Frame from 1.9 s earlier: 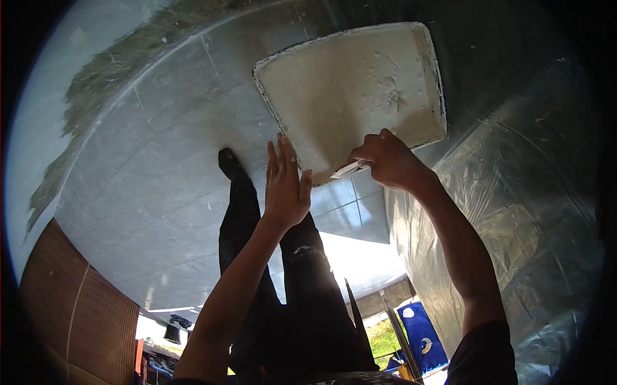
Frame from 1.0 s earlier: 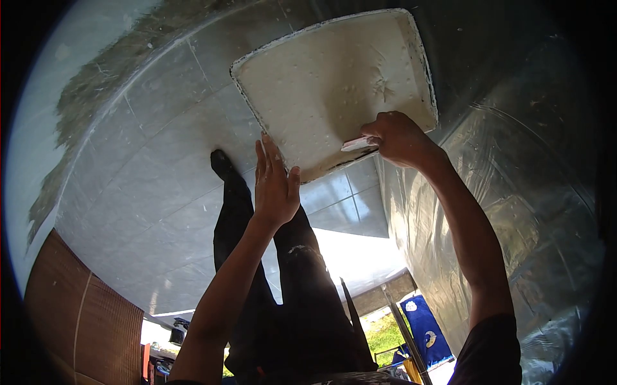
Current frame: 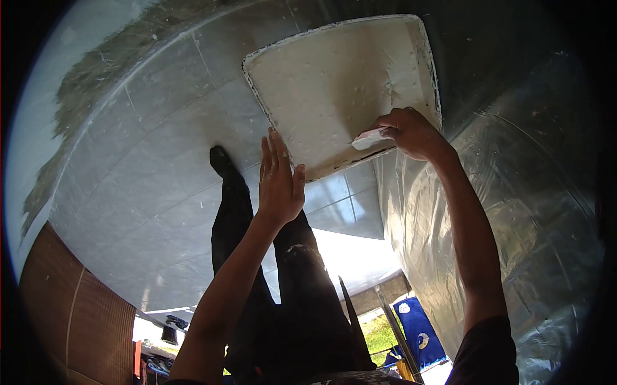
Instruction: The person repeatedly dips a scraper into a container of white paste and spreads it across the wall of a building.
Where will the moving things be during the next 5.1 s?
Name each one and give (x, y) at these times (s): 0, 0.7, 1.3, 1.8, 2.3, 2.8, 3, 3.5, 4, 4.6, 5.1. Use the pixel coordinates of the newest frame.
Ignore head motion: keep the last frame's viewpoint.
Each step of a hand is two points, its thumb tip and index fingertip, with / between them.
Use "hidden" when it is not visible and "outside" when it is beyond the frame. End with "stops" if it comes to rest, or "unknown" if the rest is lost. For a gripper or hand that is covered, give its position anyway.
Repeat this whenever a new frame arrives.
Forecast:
small pink paste-covered scraper: (370, 139) (318, 168) (351, 144) (476, 264) (497, 272) hidden hidden hidden hidden hidden hidden
left hand: (301, 164)/(273, 135) (287, 164)/(276, 134) (277, 168)/(269, 132) outside/(261, 211) unknown
right hand: (379, 131)/(375, 129) (334, 161)/(325, 159) (362, 143)/(355, 138) (487, 292)/(483, 225) (482, 304)/(499, 252) unknown

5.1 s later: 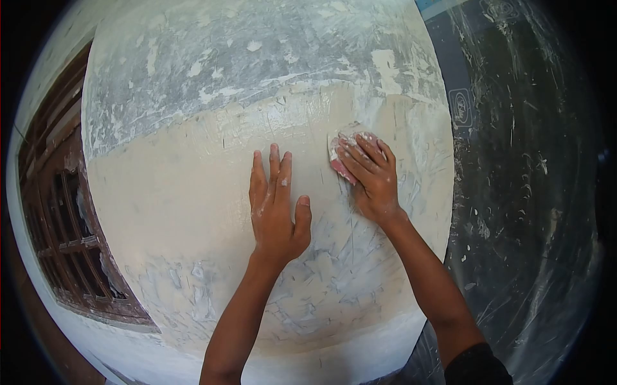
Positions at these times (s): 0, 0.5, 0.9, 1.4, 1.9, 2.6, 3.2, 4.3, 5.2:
small pink paste-covered scraper: (348, 154) (337, 151) (348, 194) (354, 265) (352, 174) (360, 184) (353, 223) (359, 251) (362, 135)
left hand: (302, 194)/(286, 153) (301, 198)/(285, 159) (301, 198)/(284, 160) (289, 201)/(270, 163) (295, 206)/(277, 168) (304, 205)/(287, 166) (307, 215)/(286, 173) (291, 218)/(274, 178) (304, 207)/(283, 167)
right hand: (358, 174)/(340, 151) (350, 169)/(328, 146) (355, 217)/(340, 199) (359, 277)/(343, 266) (360, 198)/(342, 175) (366, 206)/(350, 182) (357, 247)/(342, 226) (363, 275)/(348, 264) (378, 159)/(356, 135)

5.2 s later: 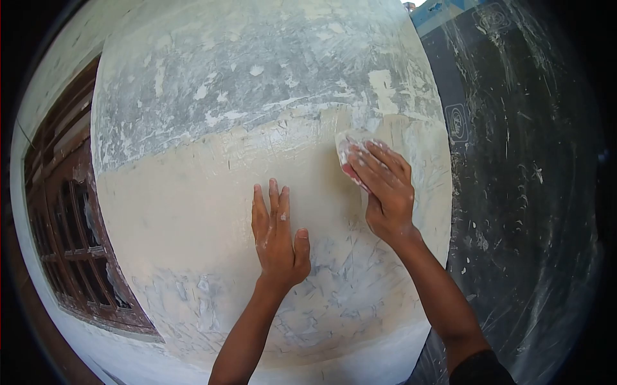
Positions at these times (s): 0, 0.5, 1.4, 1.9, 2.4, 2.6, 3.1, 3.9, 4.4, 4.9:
small pink paste-covered scraper: (358, 157) (371, 291) (373, 223) (357, 170) (375, 148) (367, 152) (388, 194) outside outside hidden
left hand: (303, 226)/(284, 188) (298, 230)/(281, 195) (313, 234)/(294, 194) (320, 240)/(302, 199) (320, 242)/(303, 204) (319, 244)/(303, 207) (314, 245)/(298, 208) outside outside outside
right hand: (373, 179)/(352, 158) (375, 307)/(361, 301) (379, 243)/(364, 225) (365, 196)/(346, 177) (382, 175)/(370, 150) (371, 175)/(357, 151) (393, 217)/(381, 195) outside outside unknown

